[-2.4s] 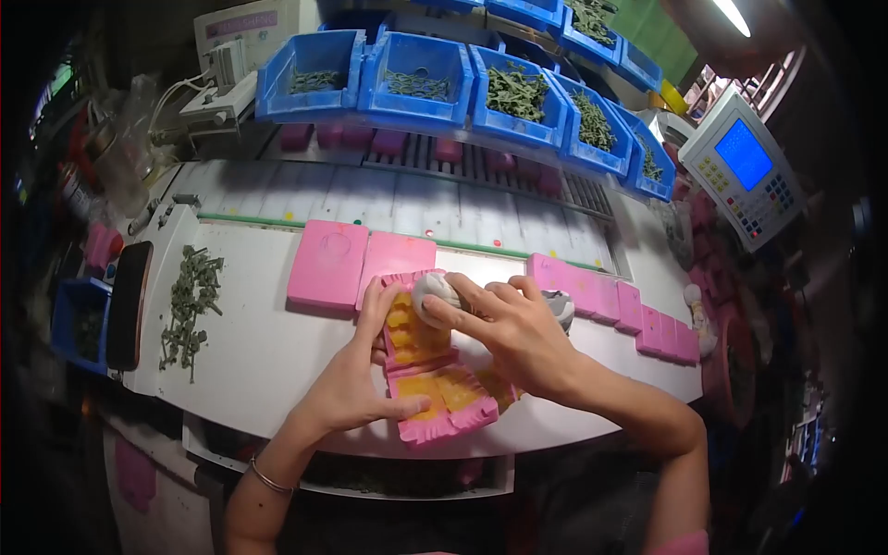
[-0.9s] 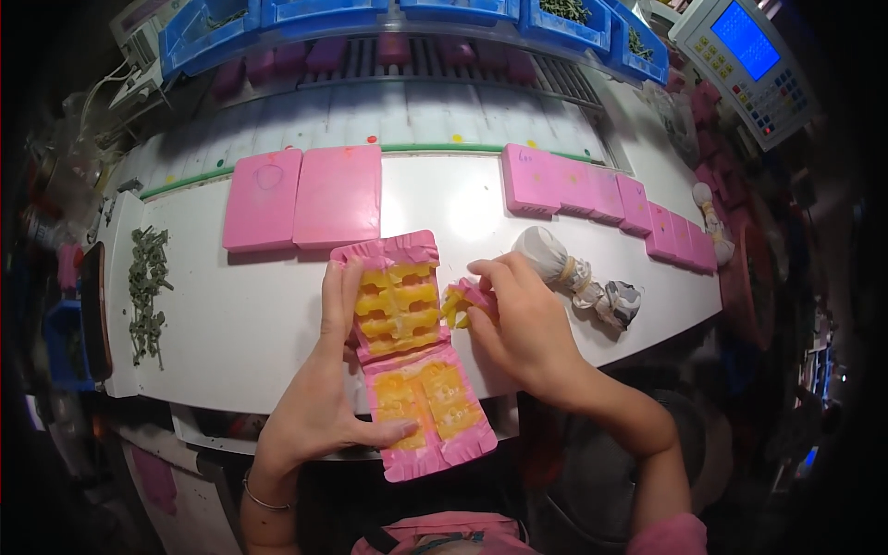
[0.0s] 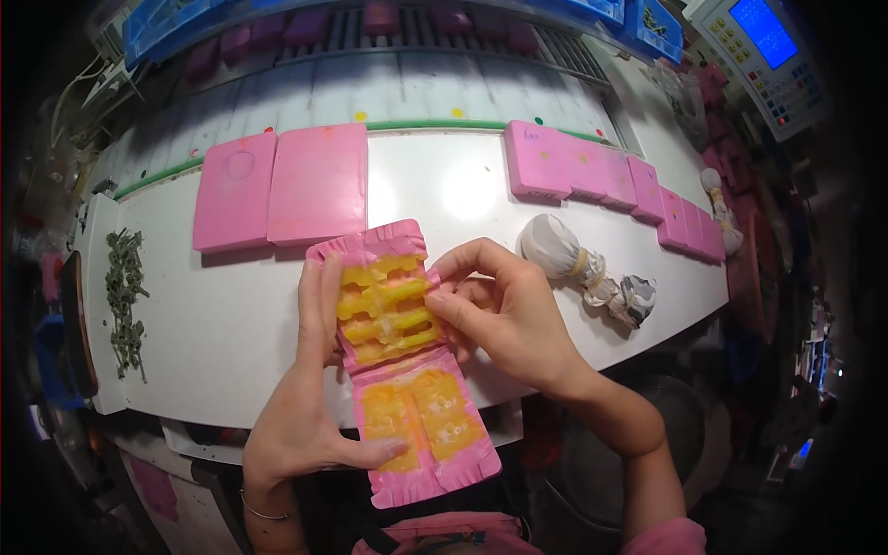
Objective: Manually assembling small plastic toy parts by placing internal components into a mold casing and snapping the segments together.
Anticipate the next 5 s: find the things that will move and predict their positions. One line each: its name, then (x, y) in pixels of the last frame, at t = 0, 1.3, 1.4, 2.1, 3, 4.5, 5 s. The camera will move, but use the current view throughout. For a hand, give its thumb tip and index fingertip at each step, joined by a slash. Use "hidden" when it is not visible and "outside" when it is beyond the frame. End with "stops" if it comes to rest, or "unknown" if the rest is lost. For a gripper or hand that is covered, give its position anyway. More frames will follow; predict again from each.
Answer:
pink rubber mold with yellow lining: (402, 365) (406, 383) (403, 385) (426, 373) (395, 387) (386, 380) (394, 379)
yellow three-pronged insert with pink base: (409, 302) (361, 351) (358, 354) (339, 364) (328, 357) (334, 325) (338, 325)
left hand: (408, 447)/(310, 260) (395, 382)/(375, 316) (389, 375)/(375, 328) (377, 375)/(342, 345) (321, 372)/(296, 306) (348, 351)/(323, 285) (357, 357)/(355, 326)
right hand: (432, 302)/(434, 282) (404, 393)/(345, 346) (398, 395)/(341, 350) (395, 386)/(420, 310) (384, 425)/(355, 304) (381, 419)/(347, 309) (384, 418)/(342, 328)

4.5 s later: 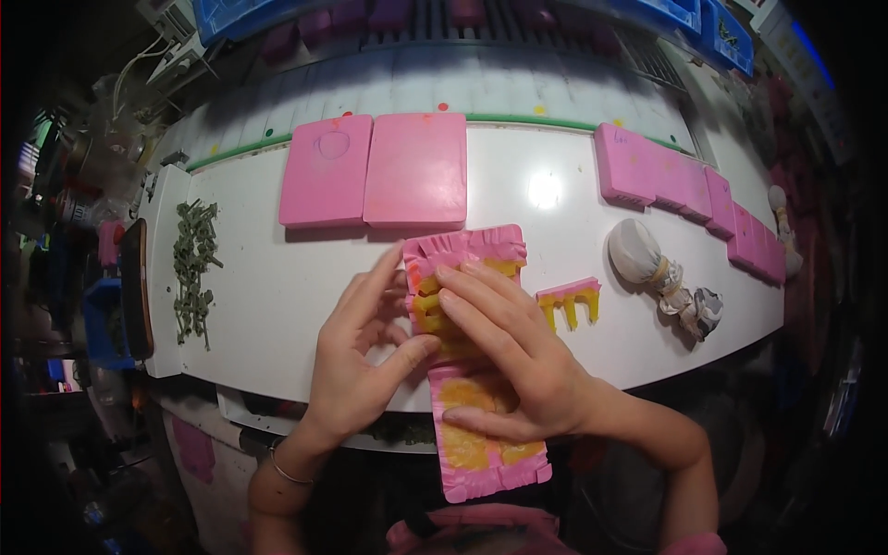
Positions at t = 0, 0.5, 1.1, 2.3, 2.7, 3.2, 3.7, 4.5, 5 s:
yellow three-pronged insert with pink base: (427, 308) (432, 308) (431, 311) (439, 305) (442, 310) (450, 311) (445, 323) (439, 335) (438, 334)
left hand: (434, 334)/(416, 268) (443, 341)/(443, 310) (418, 324)/(439, 321) (438, 312)/(441, 309) (433, 334)/(437, 316) (449, 354)/(438, 318) (449, 354)/(437, 324) (460, 366)/(455, 317) (466, 364)/(451, 298)
right hand: (459, 404)/(448, 293) (461, 403)/(440, 311) (458, 405)/(431, 326) (466, 393)/(442, 332) (475, 379)/(457, 355) (496, 352)/(492, 296) (470, 354)/(531, 211) (469, 367)/(505, 214) (466, 350)/(483, 239)

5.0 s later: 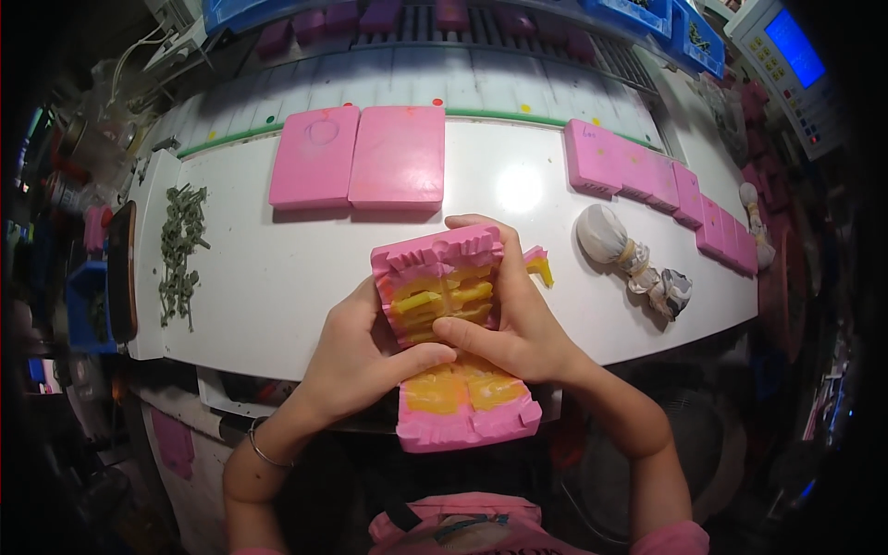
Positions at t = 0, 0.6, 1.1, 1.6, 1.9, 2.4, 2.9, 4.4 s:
yellow three-pronged insert with pink base: (537, 265) (537, 265) (537, 265) (537, 265) (537, 265) (536, 287) (520, 298) (457, 293)
left hand: (442, 336)/(427, 275) (420, 302)/(421, 279) (422, 304)/(423, 264) (416, 312)/(407, 265) (444, 333)/(390, 252) (463, 416)/(403, 272) (470, 408)/(405, 253) (473, 414)/(470, 299)
right hand: (441, 324)/(457, 218) (441, 331)/(457, 220) (438, 328)/(455, 220) (435, 331)/(453, 217) (437, 333)/(459, 219) (524, 300)/(523, 248) (533, 317)/(538, 291) (477, 267)/(465, 265)

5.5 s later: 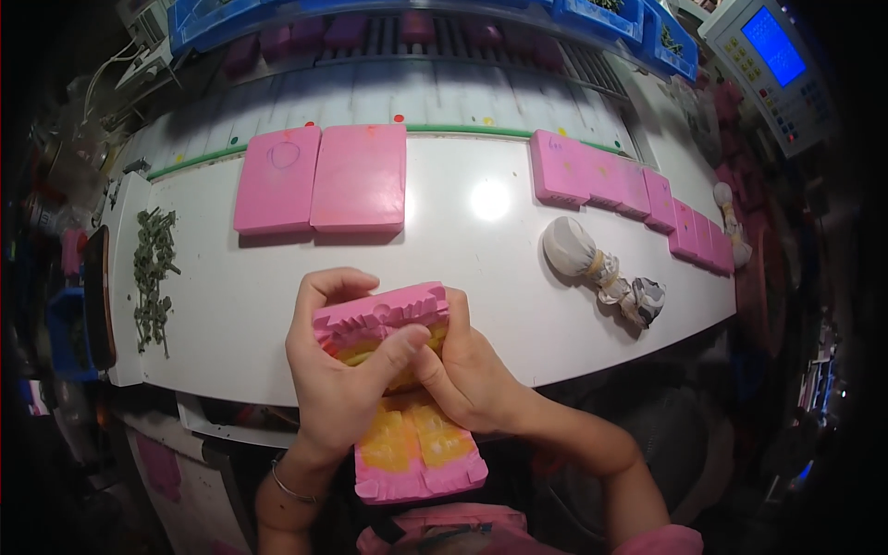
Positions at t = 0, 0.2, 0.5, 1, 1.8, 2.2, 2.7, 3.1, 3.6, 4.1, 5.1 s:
pink rubber mold with yellow lining: (402, 393) (405, 393) (401, 389) (404, 389) (406, 387) (408, 384) (402, 396) (414, 374) (440, 378) (430, 411) (431, 414)
yellow three-pronged insert with pink base: (354, 352) (355, 348) (353, 344) (358, 343) (366, 362) (366, 358) (367, 375) (379, 354) hidden hidden hidden
yellow three-pronged insert with pink base: (427, 343) (423, 350) (422, 338) (419, 341) (420, 350) (422, 344) (424, 363) (435, 344) hidden hidden hidden
left hand: (408, 314)/(370, 287) (401, 309)/(356, 263) (392, 299)/(356, 255) (388, 303)/(354, 262) (388, 395)/(376, 330) (406, 392)/(391, 338) (365, 407)/(360, 358) (374, 383)/(370, 344) (389, 370)/(387, 342) (376, 464)/(393, 337) (436, 447)/(411, 384)
right hand: (397, 357)/(413, 290) (393, 371)/(413, 282) (406, 345)/(408, 288) (409, 372)/(404, 280) (417, 381)/(393, 303) (419, 381)/(393, 310) (419, 390)/(387, 333) (422, 378)/(413, 308) (467, 435)/(467, 300) (455, 440)/(480, 353) (464, 415)/(470, 382)

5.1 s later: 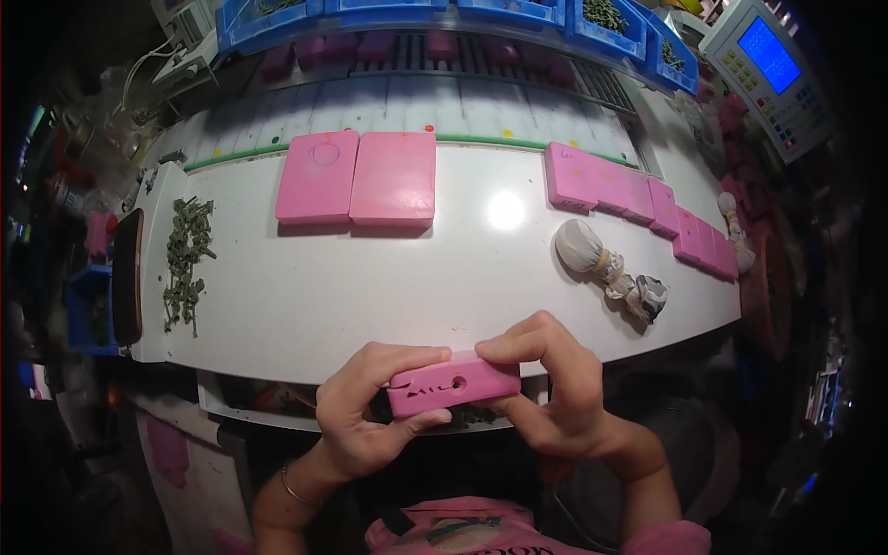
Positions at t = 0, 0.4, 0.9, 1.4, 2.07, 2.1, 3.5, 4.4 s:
pink rubber mold with yellow lining: (454, 384) (453, 379) (451, 358) (451, 368) (195, 121) (197, 119) hidden hidden
pink rubber mold with yellow lining: (393, 178) (393, 178) (393, 178) (393, 178) (393, 178) (393, 178) (458, 332) (426, 328)
small green sprue stub: hidden hidden hidden hidden hidden hidden (463, 340) (410, 325)
left hand: (456, 418)/(436, 356) (444, 411)/(431, 353) (431, 402)/(410, 328) (415, 336)/(474, 345) (204, 124)/(183, 130) (206, 124)/(184, 127) (459, 397)/(438, 265) (409, 335)/(396, 273)
right hand: (483, 389)/(490, 352) (481, 389)/(491, 350) (472, 383)/(469, 327) (446, 314)/(448, 295) (467, 243)/(436, 249) (464, 245)/(435, 251) (437, 403)/(452, 365) (467, 372)/(455, 351)

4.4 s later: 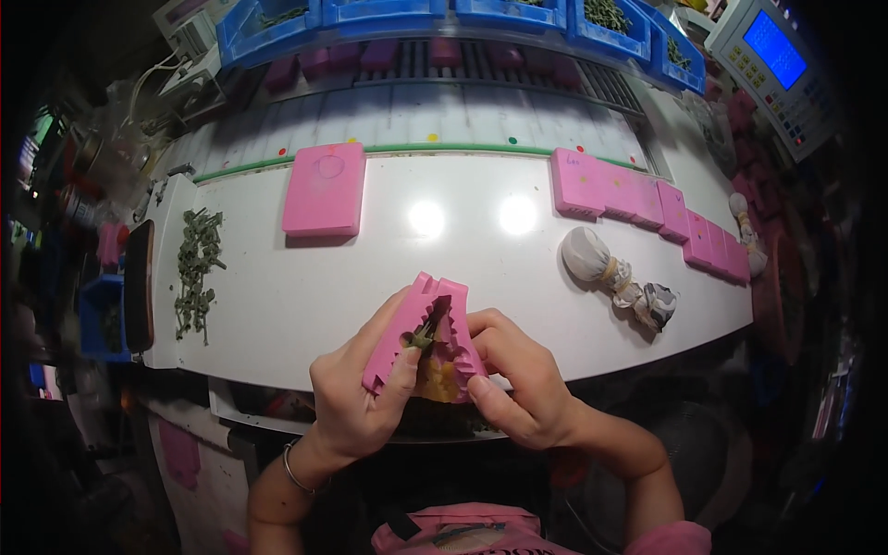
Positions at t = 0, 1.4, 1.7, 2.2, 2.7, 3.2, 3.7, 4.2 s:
pink rubber mold with yellow lining: (427, 343) (453, 353) (443, 353) (445, 343) (449, 343) (456, 366) (443, 349) (409, 282)
dark green molded parts on yellow inserts: (433, 326) (455, 341) (447, 333) (446, 331) (444, 340) (446, 349) (442, 363) (530, 357)
small green sprue stub: (413, 339) hidden hidden (514, 343) hidden hidden hidden hidden
left hand: (412, 349)/(399, 287) (452, 318)/(416, 324) (442, 314)/(413, 320) (430, 301)/(408, 303) (436, 318)/(414, 307) (421, 281)/(435, 308) (396, 256)/(422, 286) (334, 246)/(350, 236)
right hand: (470, 385)/(459, 363) (458, 332)/(476, 313) (458, 340)/(471, 319) (511, 348)/(522, 345) (507, 390)/(502, 374) (473, 365)/(463, 325) (478, 379)/(474, 364) (562, 326)/(568, 301)

